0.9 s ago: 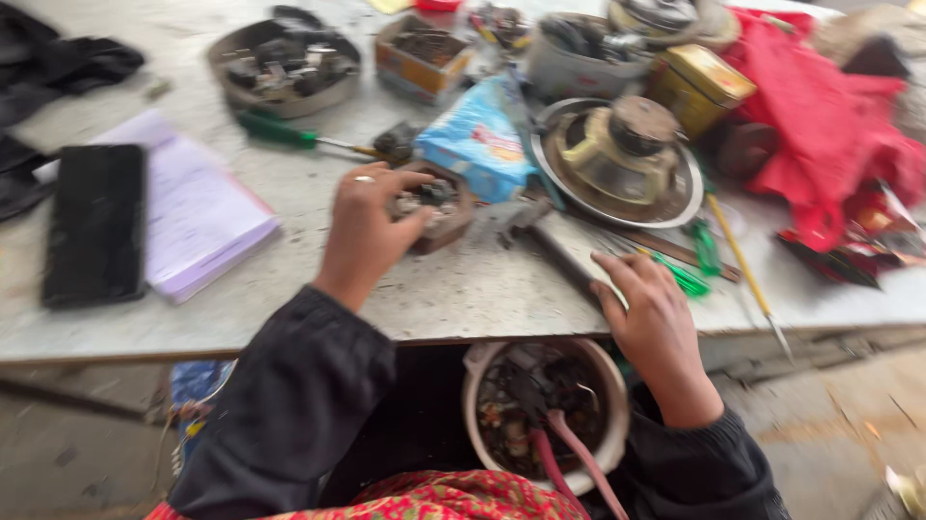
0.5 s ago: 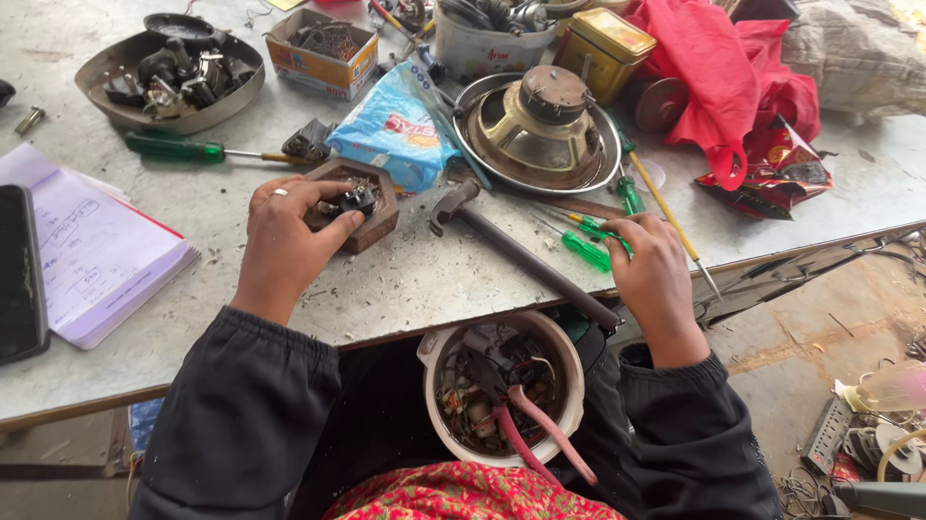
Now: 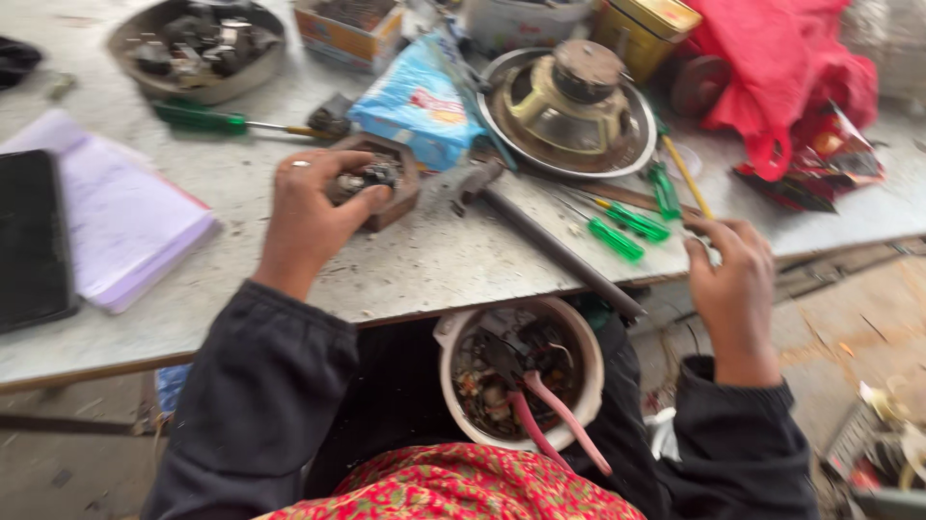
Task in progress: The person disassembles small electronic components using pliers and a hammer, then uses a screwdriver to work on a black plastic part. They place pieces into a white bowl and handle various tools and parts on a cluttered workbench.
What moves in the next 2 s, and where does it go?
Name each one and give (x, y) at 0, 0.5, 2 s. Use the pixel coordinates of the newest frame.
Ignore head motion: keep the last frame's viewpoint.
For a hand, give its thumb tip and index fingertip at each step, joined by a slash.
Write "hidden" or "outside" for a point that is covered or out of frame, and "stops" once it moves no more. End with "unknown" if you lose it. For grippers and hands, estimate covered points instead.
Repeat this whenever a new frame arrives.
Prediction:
pliers with pink-red handles: (527, 387) (527, 387) (493, 319)
left hand: (383, 193)/(366, 160) (331, 150)/(319, 133) (510, 428)/(507, 352)
right hand: (687, 241)/(693, 219) (658, 239)/(658, 221) (521, 366)/(527, 295)

